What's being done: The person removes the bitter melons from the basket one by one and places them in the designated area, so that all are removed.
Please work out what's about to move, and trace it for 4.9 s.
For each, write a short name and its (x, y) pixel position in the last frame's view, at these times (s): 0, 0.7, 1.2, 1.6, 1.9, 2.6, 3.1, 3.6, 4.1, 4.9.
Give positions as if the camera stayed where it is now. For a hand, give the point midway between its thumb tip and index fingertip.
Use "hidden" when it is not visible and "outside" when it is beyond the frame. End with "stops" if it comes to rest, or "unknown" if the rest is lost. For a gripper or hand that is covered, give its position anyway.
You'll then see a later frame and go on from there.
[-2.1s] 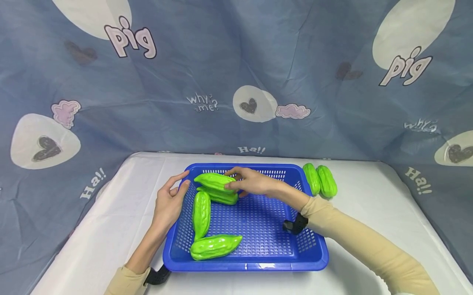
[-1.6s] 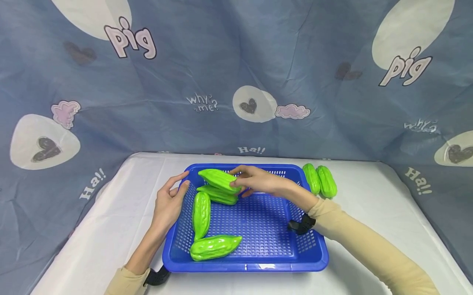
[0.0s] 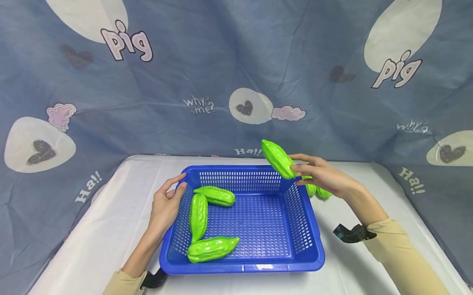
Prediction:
green bitter melon: (279, 159) (308, 152) (320, 158) (331, 162) (334, 167) (338, 176) (338, 181) stops
right hand: (284, 164) (312, 159) (325, 166) (335, 170) (337, 174) (340, 181) stops

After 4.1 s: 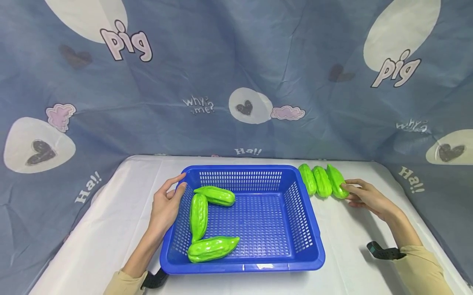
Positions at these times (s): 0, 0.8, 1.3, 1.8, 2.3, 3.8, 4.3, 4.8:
right hand: (339, 183) (339, 182) (337, 182) (337, 181) (340, 170) (249, 166) (236, 172) (226, 182)

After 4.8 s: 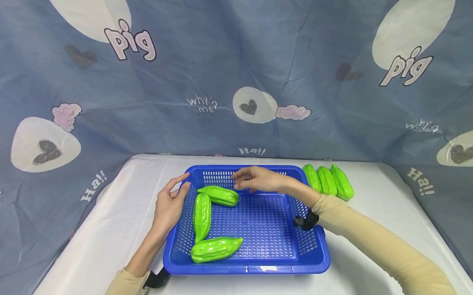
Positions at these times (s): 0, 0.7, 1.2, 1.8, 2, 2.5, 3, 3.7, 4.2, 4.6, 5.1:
green bitter melon: (220, 196) (219, 197) (219, 199) (219, 200) (219, 199) (220, 197) (226, 192) (253, 171) (280, 160) (301, 159) (320, 159)
right hand: (230, 182) (221, 194) (220, 198) (218, 197) (218, 197) (219, 194) (226, 189) (255, 168) (284, 161) (303, 161) (323, 163)

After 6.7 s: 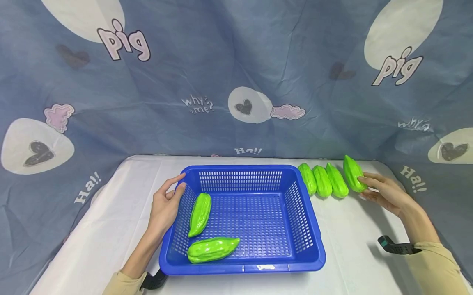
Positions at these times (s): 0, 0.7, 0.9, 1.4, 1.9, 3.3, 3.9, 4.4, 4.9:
green bitter melon: (354, 174) (354, 181) (354, 181) (354, 181) (355, 181) (359, 182) stops
right hand: (356, 177) (352, 182) (353, 182) (353, 183) (354, 183) (343, 164) (305, 165) (268, 174) (232, 196)

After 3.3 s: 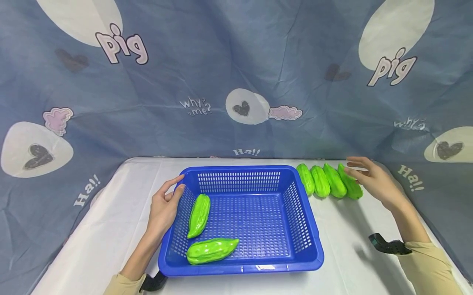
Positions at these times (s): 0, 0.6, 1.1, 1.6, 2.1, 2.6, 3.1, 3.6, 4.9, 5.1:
green bitter melon: (211, 251) (211, 251) (211, 251) (211, 251) (211, 251) (211, 251) (210, 252) (209, 253) (221, 233) (231, 221)
right hand: (340, 164) (302, 165) (266, 174) (230, 196) (214, 214) (208, 229) (205, 247) (203, 250) (216, 228) (226, 216)

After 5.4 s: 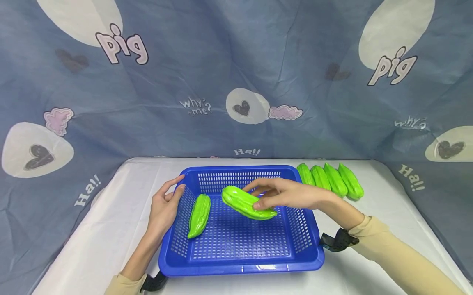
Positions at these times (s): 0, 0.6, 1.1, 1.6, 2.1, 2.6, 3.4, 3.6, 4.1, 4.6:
green bitter melon: (248, 203) (290, 177) (329, 166) (350, 164) (365, 169) (366, 179) stops
right hand: (244, 198) (289, 174) (330, 164) (352, 161) (367, 166) (368, 174) (365, 178) (366, 178) (370, 175) (369, 164)

